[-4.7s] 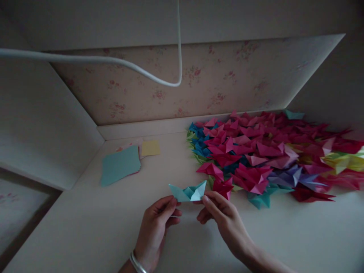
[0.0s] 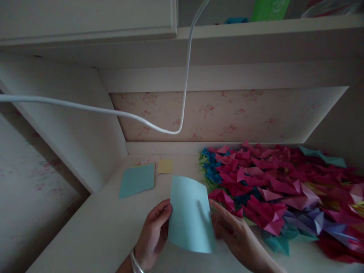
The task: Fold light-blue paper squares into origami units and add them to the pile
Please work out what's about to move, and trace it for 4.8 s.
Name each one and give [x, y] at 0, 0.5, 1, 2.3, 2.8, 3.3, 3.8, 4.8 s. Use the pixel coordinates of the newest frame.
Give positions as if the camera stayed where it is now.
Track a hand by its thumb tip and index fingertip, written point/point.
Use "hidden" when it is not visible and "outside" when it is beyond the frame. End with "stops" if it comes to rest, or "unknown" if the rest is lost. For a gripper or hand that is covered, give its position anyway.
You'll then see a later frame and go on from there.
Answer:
light-blue paper square: [191, 215] [199, 227] [205, 223] [203, 246] [201, 240] [201, 239] stops
left hand: [174, 207]/[175, 206] [171, 215]/[171, 205] [187, 235]/[189, 240] [189, 249]/[201, 224] [187, 243]/[196, 221] [187, 244]/[194, 221] [187, 243]/[194, 220] [185, 242]/[190, 220]
right hand: [217, 224]/[208, 203] [224, 241]/[217, 224] [222, 227]/[221, 238] [215, 225]/[211, 235] [217, 223]/[213, 223] [217, 223]/[213, 242] [210, 231]/[210, 253] [198, 249]/outside

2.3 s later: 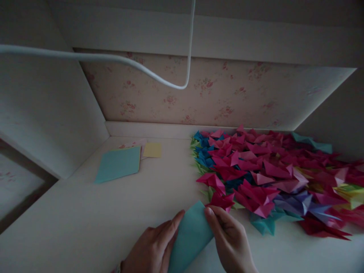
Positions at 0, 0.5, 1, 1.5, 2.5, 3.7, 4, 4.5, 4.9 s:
light-blue paper square: [191, 237] [189, 231] [188, 230] [188, 228] [187, 228] [187, 225] [189, 230] [188, 223] [187, 214]
left hand: [174, 236]/[189, 211] [172, 231]/[183, 207] [172, 232]/[182, 208] [172, 232]/[181, 207] [169, 232]/[177, 207] [170, 227]/[174, 207] [172, 231]/[180, 211] [165, 227]/[171, 221] [173, 232]/[183, 226]
right hand: [205, 211]/[199, 220] [207, 209]/[203, 208] [208, 209]/[201, 228] [199, 218]/[198, 240] [184, 239]/[185, 267] [190, 231]/[194, 262] [220, 204]/[212, 217] [202, 219]/[191, 238] [199, 238]/[192, 241]

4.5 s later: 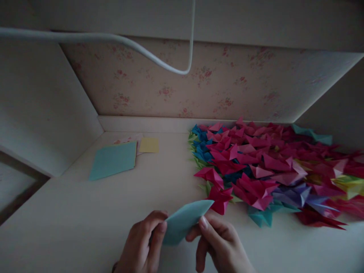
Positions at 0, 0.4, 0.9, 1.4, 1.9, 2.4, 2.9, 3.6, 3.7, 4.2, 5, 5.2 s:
light-blue paper square: [184, 221] [184, 212] [184, 212] [183, 211] [182, 206] [183, 204] [181, 204] [181, 202] [181, 201] [180, 203] [184, 211] [185, 212]
left hand: [161, 224]/[167, 217] [170, 228]/[179, 223] [177, 231]/[188, 240] [174, 224]/[176, 218] [171, 218]/[163, 198] [175, 220]/[172, 228] [176, 220]/[171, 227] [173, 217]/[167, 224] [173, 217]/[169, 223] [173, 215]/[168, 216] [183, 225]/[187, 233] [183, 226]/[188, 227]
right hand: [200, 215]/[188, 234] [196, 234]/[189, 237] [199, 225]/[196, 231] [198, 222]/[199, 225] [198, 219]/[197, 214] [197, 216]/[197, 216] [197, 215]/[196, 213] [194, 218]/[194, 225] [193, 216]/[195, 221] [194, 216]/[196, 217] [191, 214]/[189, 226] [191, 215]/[189, 224]

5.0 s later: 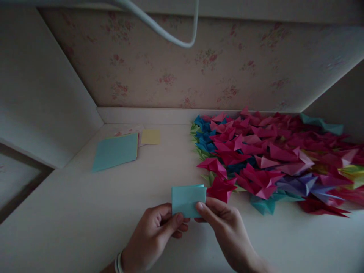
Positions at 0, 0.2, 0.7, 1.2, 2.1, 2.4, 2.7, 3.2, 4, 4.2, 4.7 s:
light-blue paper square: [188, 201] [189, 202] [188, 206] [190, 208] [185, 203] [191, 214] [193, 218] [180, 208] [190, 206] stops
left hand: [187, 214]/[191, 221] [188, 215]/[192, 216] [188, 217]/[188, 226] [189, 219]/[189, 228] [184, 209]/[183, 222] [190, 220]/[184, 237] [192, 223]/[186, 243] [161, 190]/[160, 188] [172, 207]/[174, 203] [173, 212]/[176, 199] [174, 213]/[177, 196]
right hand: [195, 203]/[193, 215] [196, 204]/[193, 213] [199, 201]/[196, 218] [192, 210]/[193, 223] [191, 215]/[186, 203] [201, 203]/[207, 226] [205, 199]/[210, 224] [194, 215]/[196, 242] [207, 200]/[200, 241] [203, 202]/[198, 233] [204, 202]/[198, 236]

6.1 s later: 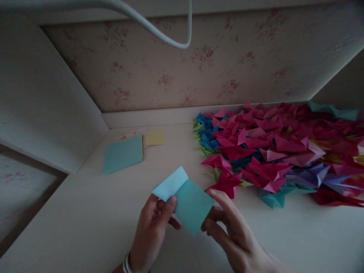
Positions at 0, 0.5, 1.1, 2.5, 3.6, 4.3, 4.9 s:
light-blue paper square: [184, 199] [182, 193] [183, 190] [184, 191] [185, 192] [186, 199] [189, 202]
left hand: [175, 196]/[175, 197] [170, 199]/[159, 208] [179, 211]/[182, 205] [182, 208]/[183, 200] [180, 198]/[160, 178] [185, 205]/[187, 213] [189, 209]/[188, 222]
right hand: [210, 219]/[209, 193] [206, 215]/[200, 216] [204, 207]/[202, 216] [202, 204]/[206, 205] [202, 201]/[206, 207] [198, 208]/[200, 203] [192, 218]/[193, 221]

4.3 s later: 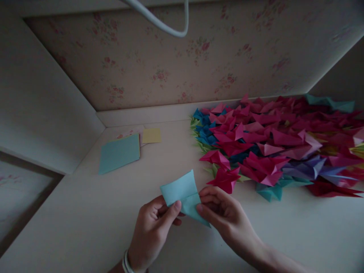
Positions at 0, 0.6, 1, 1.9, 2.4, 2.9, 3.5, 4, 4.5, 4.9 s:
light-blue paper square: [184, 196] [187, 199] [178, 187] [191, 200] [189, 191] [190, 196] [194, 200] [194, 197] [194, 201] [196, 203]
left hand: [182, 202]/[185, 209] [187, 206]/[185, 219] [177, 194]/[179, 205] [174, 208]/[178, 191] [178, 209]/[186, 204] [178, 202]/[178, 188] [184, 215]/[191, 208] [189, 211]/[192, 204] [189, 209]/[191, 219] [189, 206]/[191, 218]
right hand: [196, 204]/[198, 199] [190, 215]/[191, 217] [192, 209]/[187, 210] [202, 223]/[195, 218] [204, 202]/[203, 214] [206, 207]/[209, 220] [214, 205]/[218, 214] [207, 201]/[202, 186] [202, 204]/[196, 183] [202, 203]/[193, 189]

